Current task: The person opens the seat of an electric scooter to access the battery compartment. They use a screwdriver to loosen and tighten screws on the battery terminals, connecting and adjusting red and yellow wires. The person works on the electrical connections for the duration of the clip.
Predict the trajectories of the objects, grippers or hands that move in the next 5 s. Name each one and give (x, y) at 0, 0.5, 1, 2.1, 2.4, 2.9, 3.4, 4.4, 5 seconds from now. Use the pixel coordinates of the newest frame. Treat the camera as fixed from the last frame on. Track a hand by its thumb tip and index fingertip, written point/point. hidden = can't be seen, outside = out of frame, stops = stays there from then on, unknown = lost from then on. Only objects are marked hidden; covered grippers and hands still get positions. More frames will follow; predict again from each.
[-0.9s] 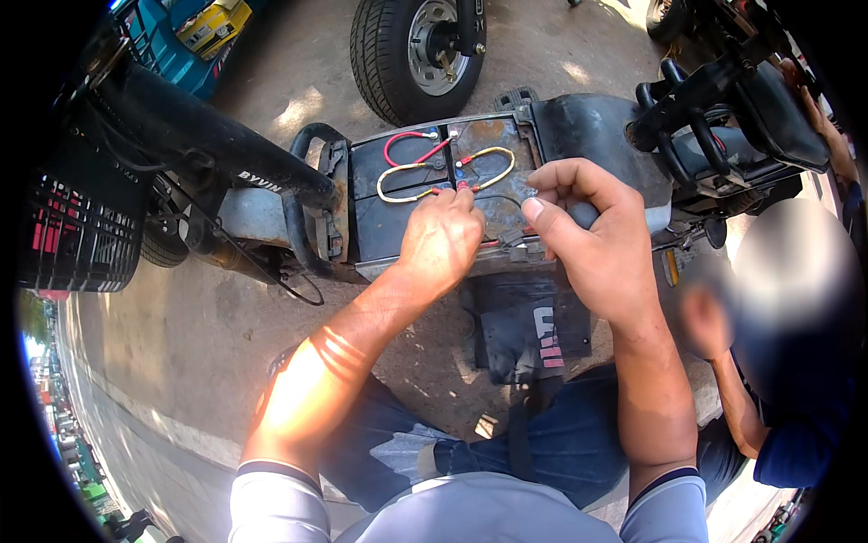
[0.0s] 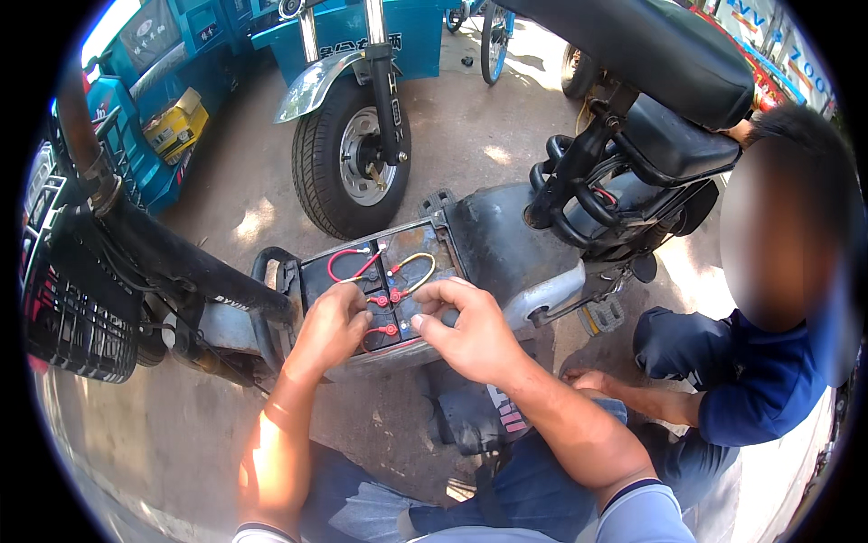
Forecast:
dark-handled screwdriver: (449, 318) (467, 337) (468, 345) (460, 308) (465, 302) (468, 300) (470, 344) (465, 342) (458, 344)
left hand: (366, 319)/(360, 311) (370, 297)/(367, 290) (369, 290)/(365, 279) (408, 314)/(403, 302) (403, 304)/(411, 319) (404, 315)/(413, 317) (402, 312)/(399, 282) (404, 313)/(413, 327) (397, 303)/(391, 283)
right hand: (418, 321)/(419, 300) (452, 275)/(447, 271) (435, 296)/(432, 292) (430, 305)/(428, 296) (433, 302)/(435, 294) (432, 303)/(433, 301) (429, 302)/(430, 304) (428, 311)/(420, 305) (409, 303)/(412, 304)

